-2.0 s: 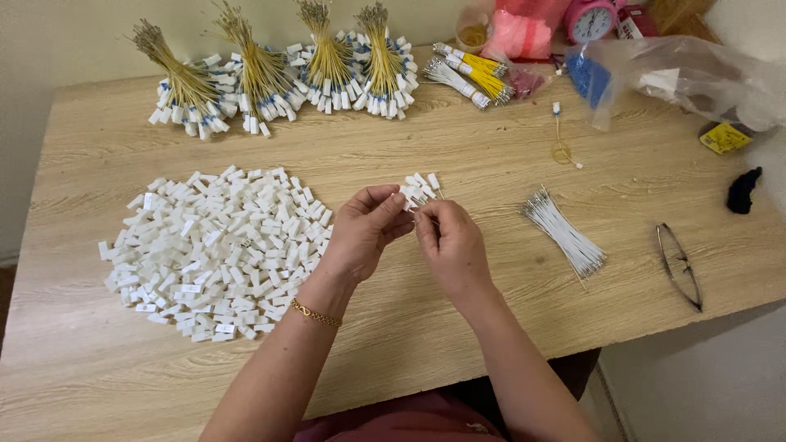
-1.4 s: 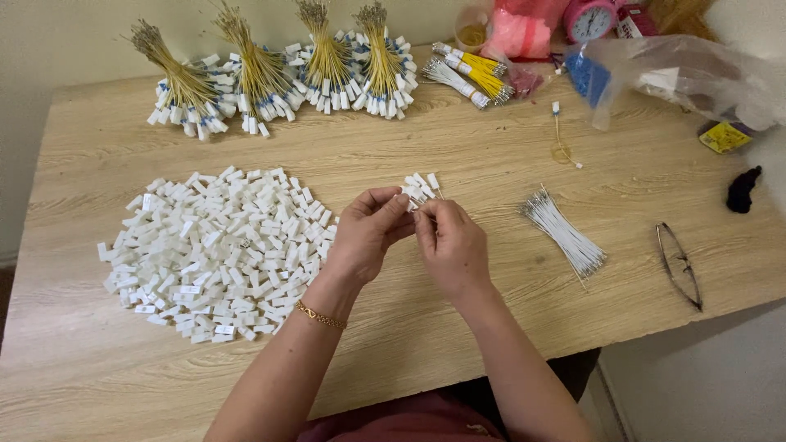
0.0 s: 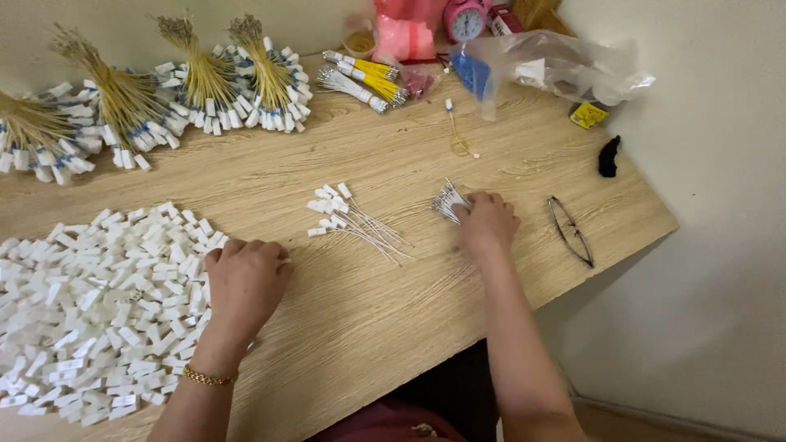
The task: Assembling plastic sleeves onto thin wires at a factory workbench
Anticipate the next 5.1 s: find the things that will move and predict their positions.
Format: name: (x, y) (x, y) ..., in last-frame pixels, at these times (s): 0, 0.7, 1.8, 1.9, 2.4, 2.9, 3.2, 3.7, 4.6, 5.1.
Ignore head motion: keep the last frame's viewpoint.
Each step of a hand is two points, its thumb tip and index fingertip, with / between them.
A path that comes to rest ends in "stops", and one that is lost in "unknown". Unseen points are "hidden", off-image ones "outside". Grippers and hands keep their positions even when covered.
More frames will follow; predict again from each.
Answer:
few thin white wires: hidden (475, 189) (396, 234) (396, 234) (392, 225) (390, 222) (371, 227) (374, 228) (368, 235) (354, 235)
left hand: (287, 269)/(282, 260) (333, 257)/(335, 244) (369, 224)/(375, 226) (367, 225)/(376, 228) (361, 227)/(370, 221) (335, 221)/(342, 207) (326, 219)/(335, 208) (330, 226)/(333, 207) (330, 224)/(332, 207) (332, 229)/(335, 216)
right hand: (455, 208)/(469, 201) (478, 195)/(478, 195) (380, 241)/(378, 236) (381, 236)/(377, 236) (373, 231)/(370, 231) (380, 227)/(378, 228) (359, 232)/(362, 238) (365, 232)/(367, 236) (358, 239)/(359, 243) (349, 239)/(353, 244)

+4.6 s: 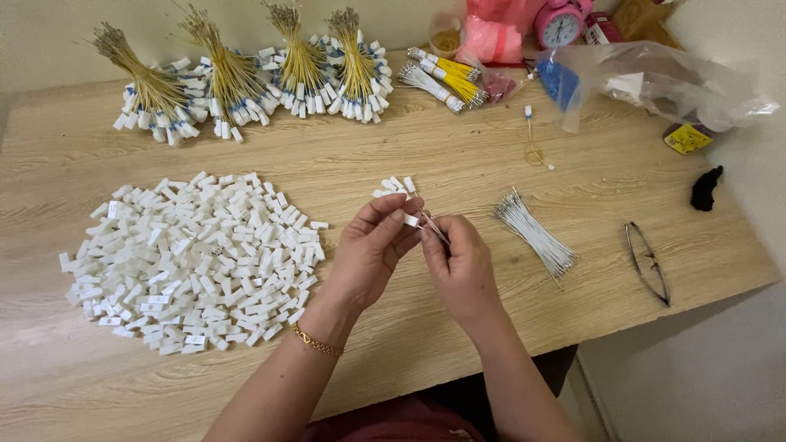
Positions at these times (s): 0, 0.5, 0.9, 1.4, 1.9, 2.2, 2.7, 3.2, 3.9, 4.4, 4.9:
few thin white wires: (437, 230) (421, 228) (428, 207) (421, 206) (410, 222) (410, 219) (422, 223) (415, 230) (415, 233) (404, 230) (398, 228)
white plastic sleeve: (411, 221) (408, 226) (377, 220) (377, 220) hidden hidden hidden hidden hidden hidden hidden
left hand: (401, 213)/(405, 197) (400, 219)/(404, 207) (336, 228)/(327, 216) (344, 209)/(342, 204) (388, 218)/(394, 209) (391, 219)/(394, 213) (379, 221)/(391, 212) (375, 216)/(383, 212) (388, 222)/(394, 222) (384, 221)/(389, 222) (380, 220)/(386, 219)
right hand: (427, 231)/(426, 235) (416, 230)/(418, 236) (423, 210)/(421, 208) (418, 216)/(412, 202) (407, 224)/(400, 224) (417, 220)/(406, 219) (414, 226)/(410, 230) (401, 236)/(401, 238) (415, 234)/(413, 241) (401, 232)/(402, 239) (395, 229)/(396, 239)

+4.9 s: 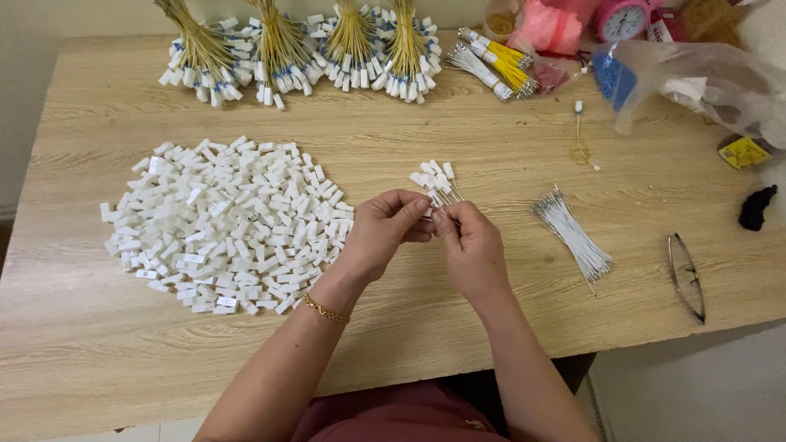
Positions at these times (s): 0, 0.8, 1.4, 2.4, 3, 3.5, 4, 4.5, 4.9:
white plastic sleeve: (429, 212) (411, 204) (411, 204) hidden hidden hidden hidden hidden hidden
white plastic sleeve: hidden hidden (362, 209) (412, 196) (421, 202) (423, 203) (416, 203) stops
left hand: (423, 202)/(427, 202) (369, 198)/(372, 187) (370, 216)/(370, 205) (406, 182)/(414, 184) (415, 188)/(417, 193) (418, 194)/(415, 195) (360, 236)/(357, 223) (360, 230)/(355, 220) (374, 215)/(372, 203)
right hand: (440, 213)/(438, 223) (439, 203)/(440, 206) (444, 204)/(443, 194) (434, 214)/(434, 217) (438, 210)/(439, 211) (430, 212)/(433, 213) (452, 193)/(454, 189) (558, 217)/(577, 215) (578, 208)/(584, 211)

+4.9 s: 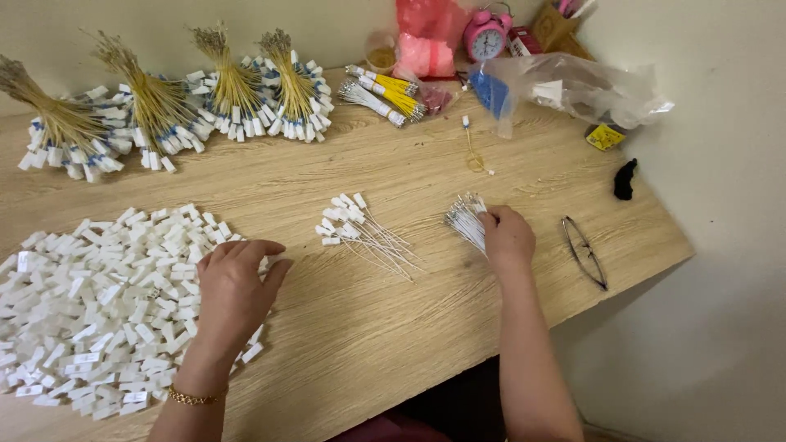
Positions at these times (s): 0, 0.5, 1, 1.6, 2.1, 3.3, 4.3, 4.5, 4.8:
handful of thin white wires: (481, 209) (491, 209) (500, 204) (571, 182) (592, 208) (396, 242) (378, 243) stops
left hand: (285, 266)/(280, 254) (407, 267)/(413, 247) (483, 237)/(483, 238) (484, 241)/(485, 237) (484, 237)/(485, 237) (371, 236)/(375, 233) (351, 241)/(354, 243) (343, 242)/(346, 244) (339, 244)/(342, 242)
right hand: (482, 215)/(488, 215) (492, 216)/(492, 210) (501, 211)/(499, 207) (567, 188)/(556, 191) (580, 194)/(579, 203) (385, 244)/(391, 266) (356, 243)/(358, 248) (358, 245)/(357, 255) (351, 251)/(356, 247)

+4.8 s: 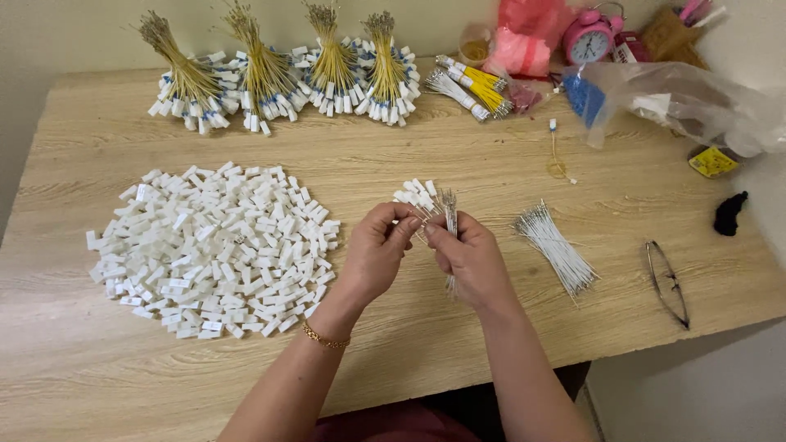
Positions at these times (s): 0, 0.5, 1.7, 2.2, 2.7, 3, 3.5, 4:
handful of thin white wires: (451, 226) (458, 226) (441, 230) (437, 226) (517, 214) (525, 216) (404, 229) (426, 211)
white plastic sleeve: hidden hidden (412, 217) (417, 216) (398, 206) (393, 220) hidden hidden
left hand: (414, 219)/(417, 218) (417, 219)/(421, 220) (410, 215)/(410, 203) (414, 211)/(410, 204) (405, 207)/(397, 198) (395, 209)/(394, 196) (336, 224)/(332, 222) (366, 202)/(366, 196)
right hand: (427, 226)/(431, 224) (435, 225)/(438, 232) (426, 229)/(433, 229) (428, 226)/(435, 227) (500, 206)/(490, 201) (510, 207)/(514, 200) (397, 247)/(400, 243) (408, 221)/(408, 220)

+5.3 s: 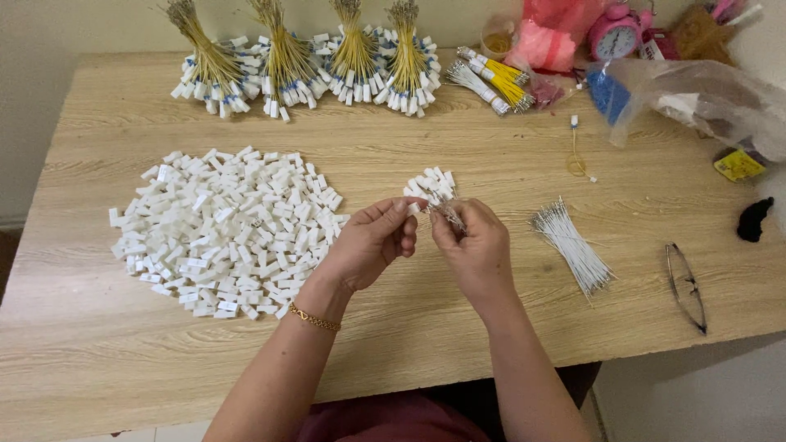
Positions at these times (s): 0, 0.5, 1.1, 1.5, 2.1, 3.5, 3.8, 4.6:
handful of thin white wires: (452, 219) (448, 219) (436, 223) (431, 225) (577, 211) (442, 244) (437, 236) (440, 232)
left hand: (403, 201)/(421, 202) (406, 203)/(418, 207) (403, 199)/(408, 203) (415, 204)/(415, 208) (411, 186)/(407, 188) (349, 211)/(344, 202) (348, 219)/(340, 214) (356, 197)/(358, 188)
right hand: (433, 214)/(439, 213) (433, 217)/(434, 215) (423, 221)/(431, 217) (425, 226)/(428, 226) (576, 187)/(566, 190) (426, 240)/(433, 245) (421, 228)/(427, 238) (420, 226)/(422, 232)

